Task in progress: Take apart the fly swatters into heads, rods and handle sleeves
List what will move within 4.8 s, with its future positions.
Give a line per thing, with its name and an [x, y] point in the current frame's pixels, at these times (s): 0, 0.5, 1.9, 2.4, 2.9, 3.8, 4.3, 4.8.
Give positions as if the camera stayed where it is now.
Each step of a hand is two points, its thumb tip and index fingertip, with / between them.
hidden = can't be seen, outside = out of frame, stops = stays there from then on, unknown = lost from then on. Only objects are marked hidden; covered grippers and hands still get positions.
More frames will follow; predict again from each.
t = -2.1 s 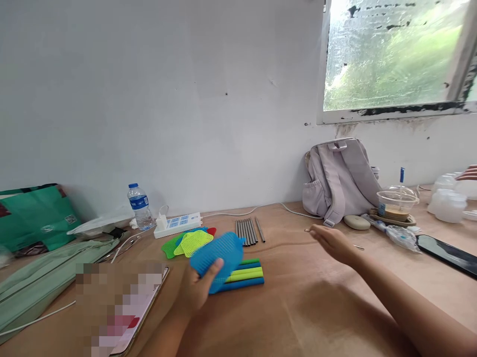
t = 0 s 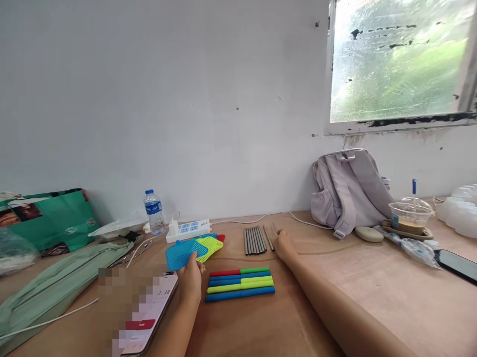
blue fly swatter head: [185, 254] [188, 253] [201, 248] [201, 245] [209, 247] stops
metal telescopic rod: [275, 230] [267, 238] stops
left hand: [196, 252]/[196, 268] [199, 252]/[198, 268] [204, 248]/[199, 254] [203, 253]/[197, 255] [202, 250]/[199, 247] [215, 263]/[218, 264] [215, 261]/[218, 263] [253, 287]/[260, 288]
right hand: [278, 239]/[273, 232] [270, 244]/[268, 239] [278, 254]/[274, 251] [278, 253]/[274, 250] [278, 253]/[276, 251] [309, 252]/[317, 258] [302, 254]/[308, 256] [275, 253]/[269, 248]

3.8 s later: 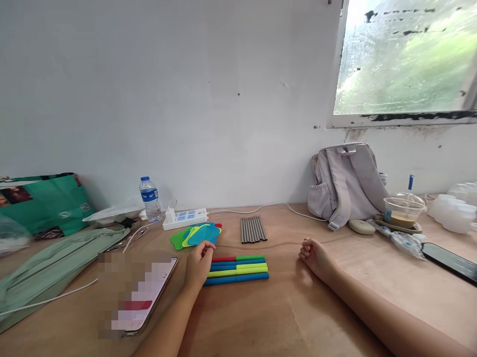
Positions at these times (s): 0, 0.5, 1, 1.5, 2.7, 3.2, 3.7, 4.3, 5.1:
blue handle sleeve: [253, 277] [253, 277] [253, 277] [255, 275] [260, 281] [265, 287] [273, 276] [276, 278] [312, 270]
metal telescopic rod: [263, 228] [263, 228] [263, 228] [264, 229] [307, 240] [301, 259] [304, 259] [303, 261] [309, 239]
left hand: [211, 250]/[214, 251] [211, 249]/[215, 250] [248, 273]/[255, 274] [249, 280]/[256, 278] [259, 292]/[271, 276] [263, 296]/[275, 278] [270, 284]/[278, 278] [273, 284]/[279, 284] [203, 250]/[212, 238]
right hand: [304, 242]/[311, 247] [297, 243]/[302, 246] [270, 242]/[265, 238] [269, 239]/[270, 241] [294, 240]/[295, 242] [289, 246]/[286, 266] [288, 249]/[279, 266] [285, 250]/[273, 271] [306, 231]/[304, 237]

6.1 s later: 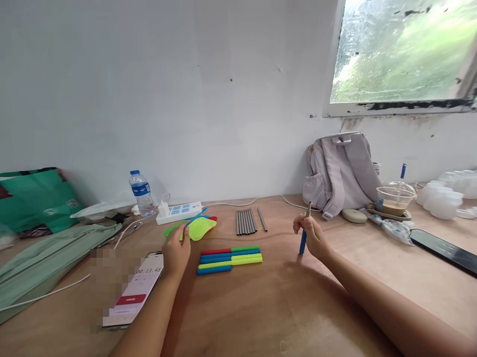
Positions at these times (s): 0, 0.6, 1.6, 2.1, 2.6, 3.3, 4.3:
blue fly swatter head: [192, 218] [232, 253] [235, 256] [237, 260] [239, 265] [278, 199] [305, 212]
blue handle sleeve: [303, 241] hidden [322, 252] [325, 242] [324, 248] hidden [350, 246]
metal telescopic rod: [309, 213] [278, 240] [273, 248] [275, 251] [277, 257] [302, 216] [326, 228]
left hand: [188, 228]/[190, 223] [217, 234]/[219, 235] [225, 236]/[226, 240] [241, 252]/[236, 244] [246, 260]/[241, 251] [227, 241]/[225, 233] [232, 253]/[237, 255]
right hand: [309, 219]/[299, 230] [284, 248]/[279, 249] [280, 255]/[274, 252] [283, 254]/[273, 249] [280, 260]/[281, 261] [306, 224]/[303, 223] [276, 244]/[267, 236]

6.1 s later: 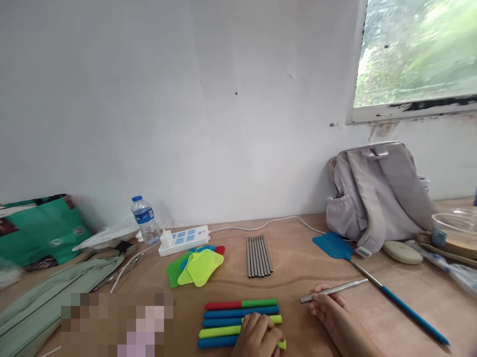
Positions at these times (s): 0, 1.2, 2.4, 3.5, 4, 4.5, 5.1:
lime fly swatter head: [203, 266] [203, 266] [203, 264] [260, 283] [268, 293] [264, 292] [260, 303]
lime handle sleeve: [279, 343] outside outside hidden hidden hidden outside
metal telescopic rod: [334, 290] [330, 336] [340, 326] [318, 341] [316, 347] [315, 344] [317, 350]
left hand: [276, 340]/[278, 343] [281, 349]/[273, 333] [221, 269]/[216, 248] [248, 279]/[248, 268] [255, 291]/[255, 280] [253, 292]/[251, 282] [270, 313]/[266, 289]
right hand: [314, 296]/[316, 291] [303, 339]/[308, 335] [308, 305]/[313, 321] [317, 331]/[301, 318] [317, 338]/[300, 324] [316, 336]/[297, 316] [316, 339]/[301, 318]

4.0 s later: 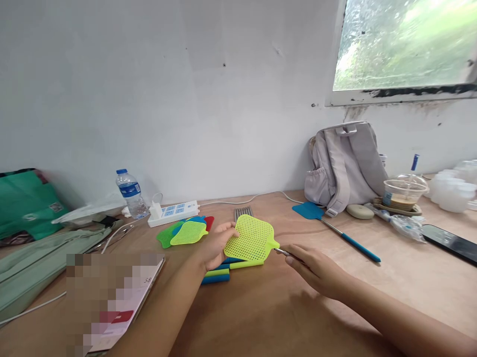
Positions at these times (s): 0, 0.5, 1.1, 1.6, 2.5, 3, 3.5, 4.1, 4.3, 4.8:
lime fly swatter head: [251, 239] [248, 239] [244, 244] [254, 245] [295, 199] [305, 209] stops
lime handle sleeve: hidden hidden [347, 270] [347, 247] [346, 225] [365, 241] stops
lime handle sleeve: [247, 265] [247, 265] [247, 265] [247, 265] [247, 265] [247, 265] [257, 264] [260, 269] [264, 273] [272, 268]
metal telescopic rod: [284, 253] [284, 251] [286, 257] [292, 261] [323, 213] [333, 224] stops
metal telescopic rod: [251, 211] [251, 211] [251, 211] [251, 211] [251, 211] [251, 211] [251, 211] [256, 221] [259, 220] [288, 211]
left hand: [240, 236]/[240, 228] [239, 236]/[237, 230] [251, 244]/[250, 233] [262, 247]/[259, 237] [221, 220]/[223, 223] [249, 259]/[251, 261] [253, 274]/[256, 267] [256, 273]/[263, 272] [260, 277]/[267, 273] [269, 268]/[271, 261]
right hand: [287, 260]/[276, 256] [287, 259]/[274, 251] [287, 262]/[277, 253] [288, 264]/[293, 272] [333, 221]/[329, 219] [301, 238]/[292, 233] [259, 228]/[256, 229] [263, 229]/[262, 228] [267, 229]/[266, 225] [278, 219]/[277, 221]

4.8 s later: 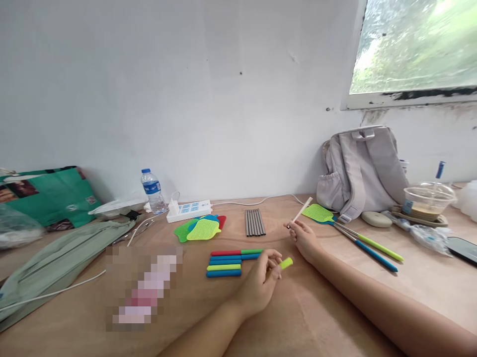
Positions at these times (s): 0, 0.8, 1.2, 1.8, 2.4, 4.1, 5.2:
lime fly swatter head: [203, 230] [203, 230] [203, 230] [203, 230] [203, 230] hidden [250, 285]
lime handle sleeve: [282, 266] [270, 274] [269, 275] [273, 278] [281, 292] [316, 273] hidden
metal telescopic rod: [300, 213] [305, 249] [303, 248] [317, 259] [319, 269] [327, 242] [288, 262]
left hand: [280, 266]/[282, 260] [271, 261]/[265, 267] [270, 261]/[265, 269] [280, 276]/[276, 273] [286, 288]/[282, 289] unknown
right hand: [289, 221]/[288, 223] [289, 255]/[291, 255] [287, 255]/[288, 253] [295, 244]/[292, 264] [291, 255]/[277, 276] [300, 244]/[306, 250] [297, 268]/[283, 257]

